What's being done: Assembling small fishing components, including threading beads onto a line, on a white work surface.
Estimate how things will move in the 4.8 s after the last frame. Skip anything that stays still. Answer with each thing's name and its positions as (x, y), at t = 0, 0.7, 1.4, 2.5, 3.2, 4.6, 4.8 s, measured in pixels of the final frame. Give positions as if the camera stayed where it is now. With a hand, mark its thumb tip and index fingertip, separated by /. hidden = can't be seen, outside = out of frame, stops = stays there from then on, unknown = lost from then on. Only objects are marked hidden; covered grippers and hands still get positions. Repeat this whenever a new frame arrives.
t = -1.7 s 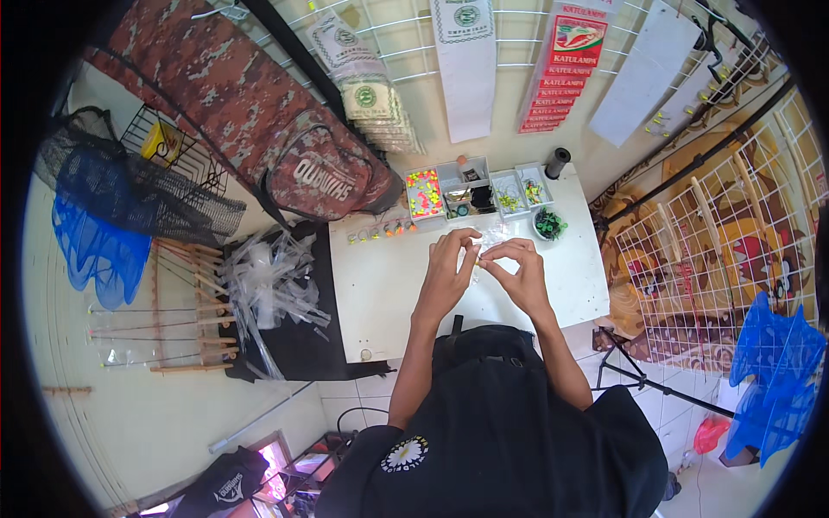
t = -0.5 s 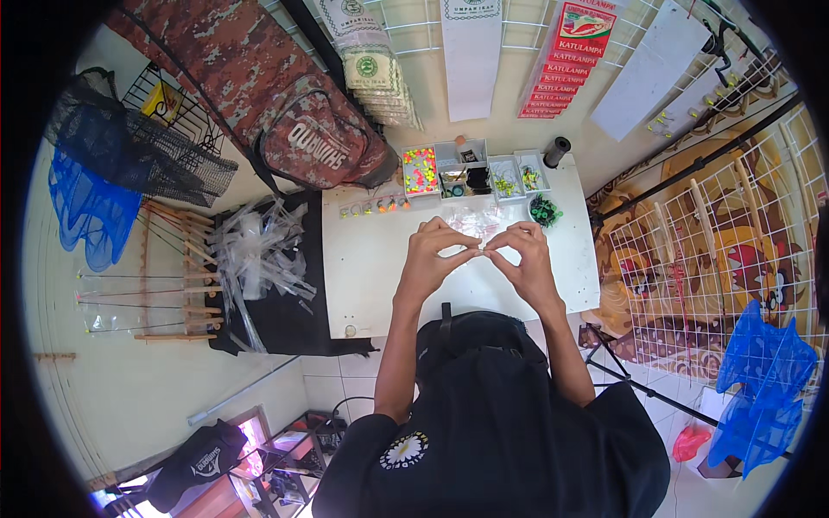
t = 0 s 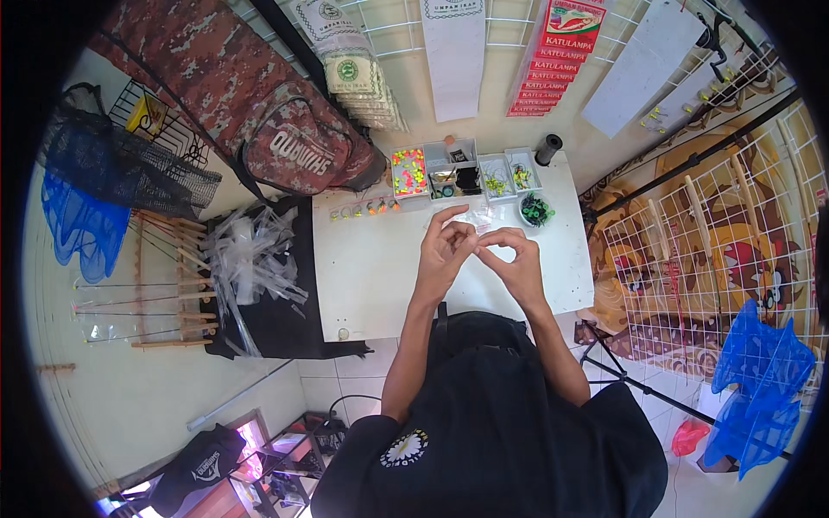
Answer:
small fishing rig with yellow bead: (475, 246) (479, 277) (472, 286) (507, 259) (500, 258) (492, 249) (488, 255)
small clear zip bag: hidden hidden hidden hidden (445, 260) (493, 250) (495, 251)
left hand: (477, 240)/(466, 209) (483, 273)/(473, 217) (473, 286)/(479, 220) (462, 275)/(448, 252) (457, 263)/(447, 251) (503, 265)/(494, 236) (505, 264)/(497, 237)
right hand: (478, 253)/(480, 246) (492, 269)/(481, 259) (481, 282)/(477, 273) (519, 258)/(522, 253) (512, 258)/(515, 252) stops

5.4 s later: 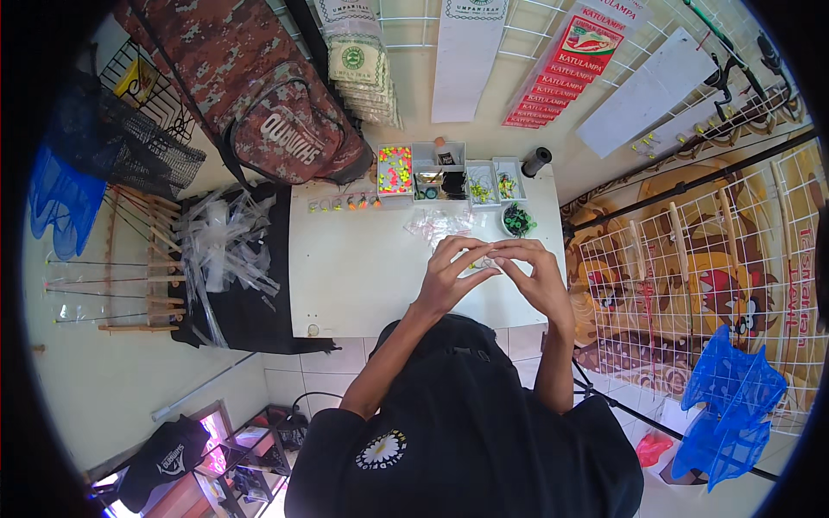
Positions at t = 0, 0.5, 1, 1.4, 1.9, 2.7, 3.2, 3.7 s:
left hand: (492, 273)/(491, 248) (493, 275)/(492, 250) (498, 278)/(498, 253) (488, 264)/(491, 255) (483, 260)/(489, 261) (481, 255)/(489, 252) (482, 261)/(487, 261) (483, 271)/(485, 264)

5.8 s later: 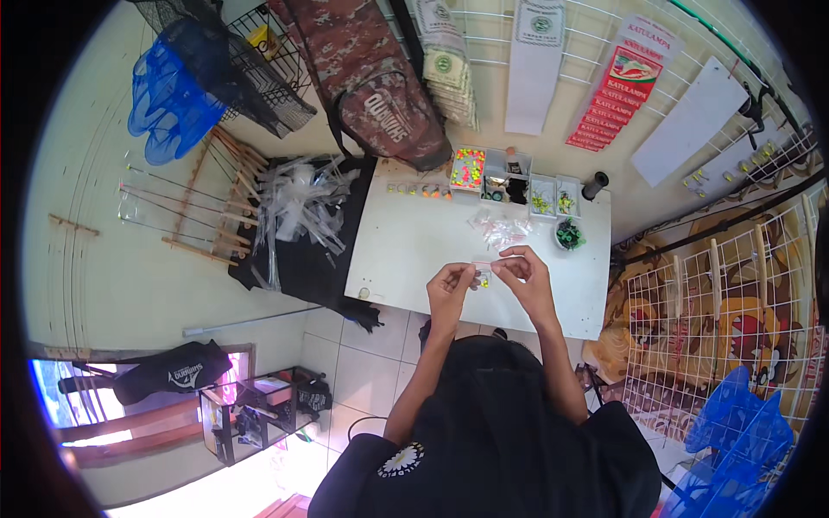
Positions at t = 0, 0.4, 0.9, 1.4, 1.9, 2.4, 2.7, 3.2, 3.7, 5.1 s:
small fishing rig with yellow bead: (484, 282) (424, 244) (401, 212) (408, 204) hidden hidden hidden hidden hidden hidden
small clear zip bag: (483, 275) (422, 235) (400, 206) (409, 203) hidden hidden hidden hidden hidden hidden
left hand: (473, 269)/(475, 268) (414, 239)/(411, 231) (398, 212)/(398, 212) (404, 207)/(403, 205) (401, 205)/(398, 200) (402, 200)/(402, 195) (408, 210)/(411, 200) (405, 215)/(413, 199) (419, 247)/(426, 231) (459, 293)/(454, 273)
right hand: (496, 269)/(505, 257) (432, 240)/(433, 236) (406, 215)/(407, 211) (410, 203)/(417, 205) (412, 201)/(425, 204) (423, 218)/(426, 214) (432, 238)/(432, 231) (433, 239)/(433, 232) (439, 245)/(441, 238) (526, 256)/(534, 239)

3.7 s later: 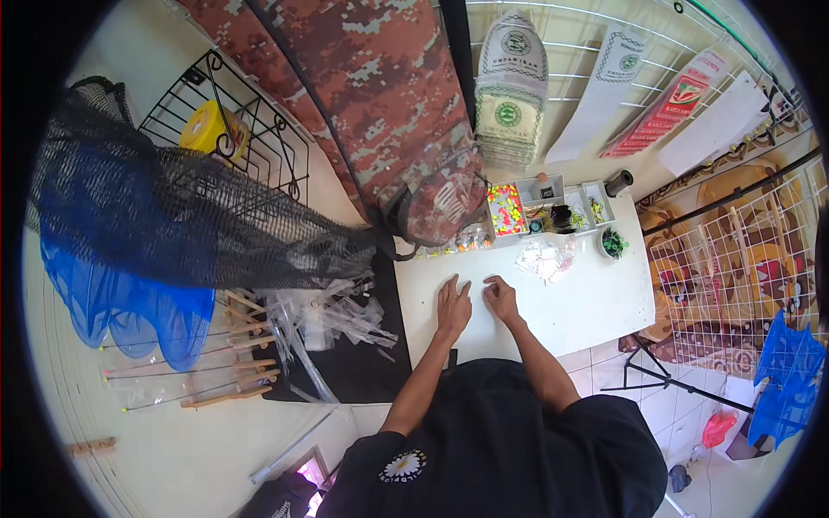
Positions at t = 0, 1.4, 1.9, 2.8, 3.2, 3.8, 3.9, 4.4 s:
small clear zip bag: hidden hidden (564, 260) (554, 312) (556, 305) stops
left hand: (467, 300)/(467, 281) (520, 329)/(508, 311) (514, 333)/(506, 312) (553, 309)/(550, 308) (555, 308)/(552, 308) (556, 307)/(548, 307) (557, 308)/(550, 307) (561, 307)/(555, 305)
right hand: (486, 291)/(485, 283) (570, 270)/(572, 250) (565, 268)/(569, 256) (557, 316)/(558, 310) (561, 311)/(564, 305) (558, 307)/(558, 299) stops

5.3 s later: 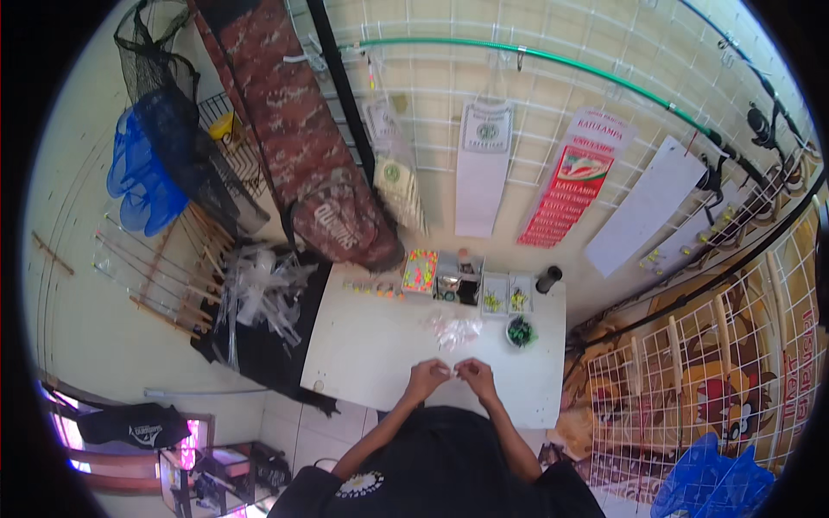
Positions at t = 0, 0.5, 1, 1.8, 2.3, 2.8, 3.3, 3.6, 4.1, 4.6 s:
small clear zip bag: (452, 373) (422, 365) (418, 372) (431, 364) stops
left hand: (451, 374)/(446, 369) (420, 361)/(419, 358) (405, 363)/(404, 359) (434, 367)/(430, 361) (432, 364)/(429, 364) (436, 366)/(429, 359) (436, 369)/(433, 358) (437, 368)/(429, 357) (433, 368)/(424, 363) (442, 377)/(439, 354)
right hand: (457, 368)/(458, 366) (450, 371)/(455, 355) (429, 376)/(429, 365) (432, 366)/(432, 361) (433, 364)/(435, 358) (440, 363)/(440, 358) (437, 365)/(439, 359) (438, 363)/(441, 358) stops

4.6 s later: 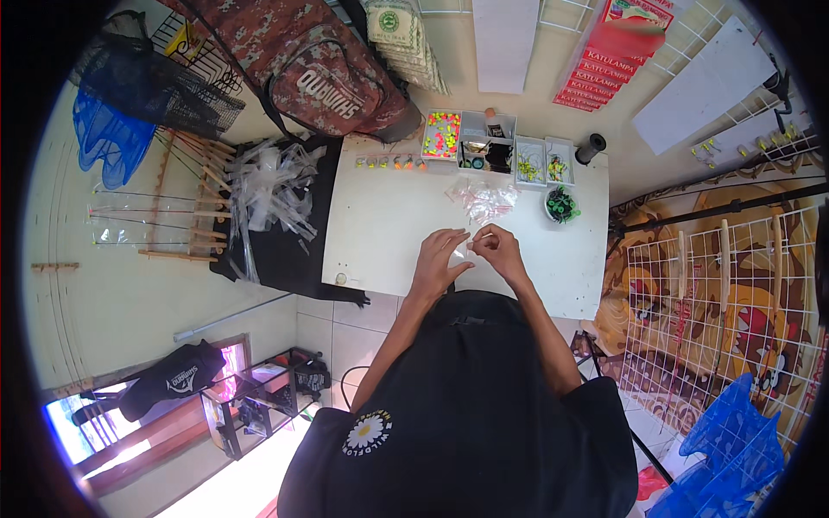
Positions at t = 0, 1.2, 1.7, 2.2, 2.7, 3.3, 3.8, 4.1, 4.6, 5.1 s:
left hand: (471, 264)/(467, 237) (476, 263)/(472, 237) (472, 261)/(470, 234) (466, 254)/(465, 245) (471, 266)/(464, 247) (470, 263)/(458, 237) (467, 264)/(456, 243) (465, 265)/(454, 245) (460, 265)/(449, 247) (458, 264)/(446, 247)
right hand: (470, 244)/(476, 241) (470, 247)/(470, 246) (475, 243)/(469, 245) (498, 237)/(488, 239) (549, 204)/(547, 202) (535, 181)/(535, 181) (537, 181)/(535, 183) (535, 185)/(535, 183) (535, 181)/(537, 183) (535, 178)/(534, 174)

